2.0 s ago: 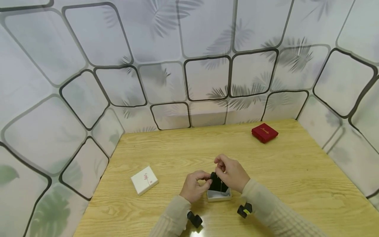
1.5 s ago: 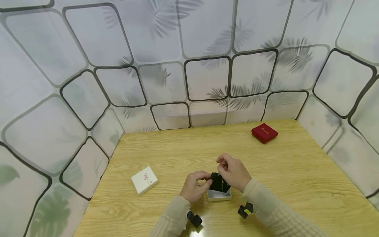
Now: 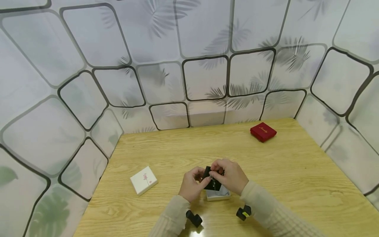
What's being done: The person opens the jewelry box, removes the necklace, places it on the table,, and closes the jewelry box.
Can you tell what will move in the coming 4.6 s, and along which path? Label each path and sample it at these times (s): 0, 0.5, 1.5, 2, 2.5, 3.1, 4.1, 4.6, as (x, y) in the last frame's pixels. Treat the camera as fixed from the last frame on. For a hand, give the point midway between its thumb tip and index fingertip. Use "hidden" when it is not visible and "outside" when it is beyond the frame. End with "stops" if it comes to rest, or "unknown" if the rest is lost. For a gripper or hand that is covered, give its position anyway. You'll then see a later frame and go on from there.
right hand: (211, 172) (216, 170) (221, 168) (220, 171) (221, 170) (220, 171) (225, 167) (226, 164)

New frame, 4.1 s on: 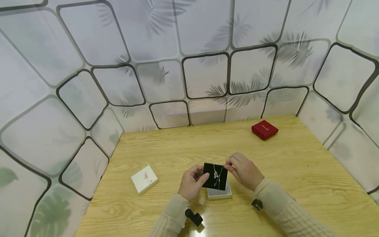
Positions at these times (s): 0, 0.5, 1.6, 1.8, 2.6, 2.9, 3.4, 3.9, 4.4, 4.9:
silver pendant necklace: (217, 176) (220, 177) (220, 178) (220, 178) (229, 169) (228, 173) (228, 170) (228, 160) (230, 159) (228, 155)
black foam insert: (215, 177) (215, 178) (215, 179) (215, 179) (216, 182) (216, 183) (216, 184) (215, 185) stops
left hand: (208, 173) (208, 173) (209, 173) (208, 169) (211, 172) (212, 173) (212, 174) (214, 178) (213, 183) (213, 185)
right hand: (225, 166) (227, 163) (229, 158) (230, 156) (228, 156) (228, 157) (229, 154) (228, 145) (230, 140) (228, 133)

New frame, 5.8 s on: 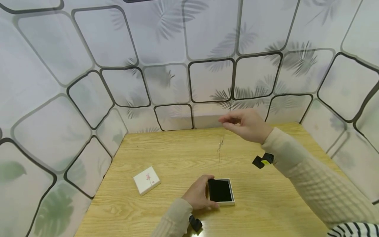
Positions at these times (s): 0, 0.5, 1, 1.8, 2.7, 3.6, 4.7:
silver pendant necklace: (220, 145) (214, 144) (206, 140) (197, 150) (199, 148) stops
right hand: (221, 124) (212, 124) (202, 119) (192, 130) (195, 134) (199, 134) (204, 132)

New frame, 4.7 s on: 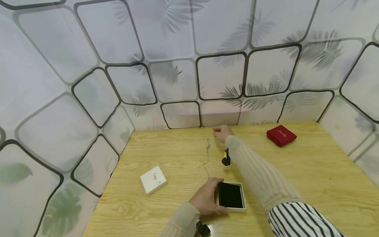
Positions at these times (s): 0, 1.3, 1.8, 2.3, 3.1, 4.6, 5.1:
right hand: (213, 130) (240, 165) (239, 181) (237, 189) (234, 196) stops

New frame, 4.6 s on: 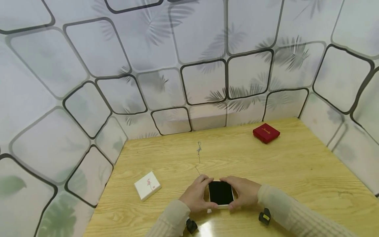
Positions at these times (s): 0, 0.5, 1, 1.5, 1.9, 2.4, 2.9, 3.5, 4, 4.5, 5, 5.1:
left hand: (216, 191) (216, 191) (217, 192) (216, 191) (213, 186) (196, 179) (170, 174) (149, 181) (146, 187) stops

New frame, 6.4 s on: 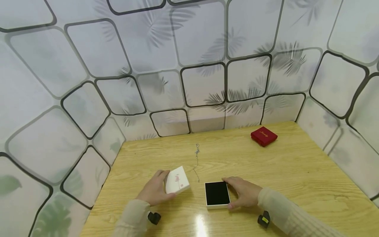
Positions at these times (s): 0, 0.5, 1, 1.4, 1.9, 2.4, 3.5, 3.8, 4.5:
white jewelry box lid: (176, 181) (187, 183) (199, 187) (207, 191) (213, 193) (215, 194) stops
left hand: (173, 181) (184, 184) (195, 187) (204, 191) (208, 192) (212, 194) stops

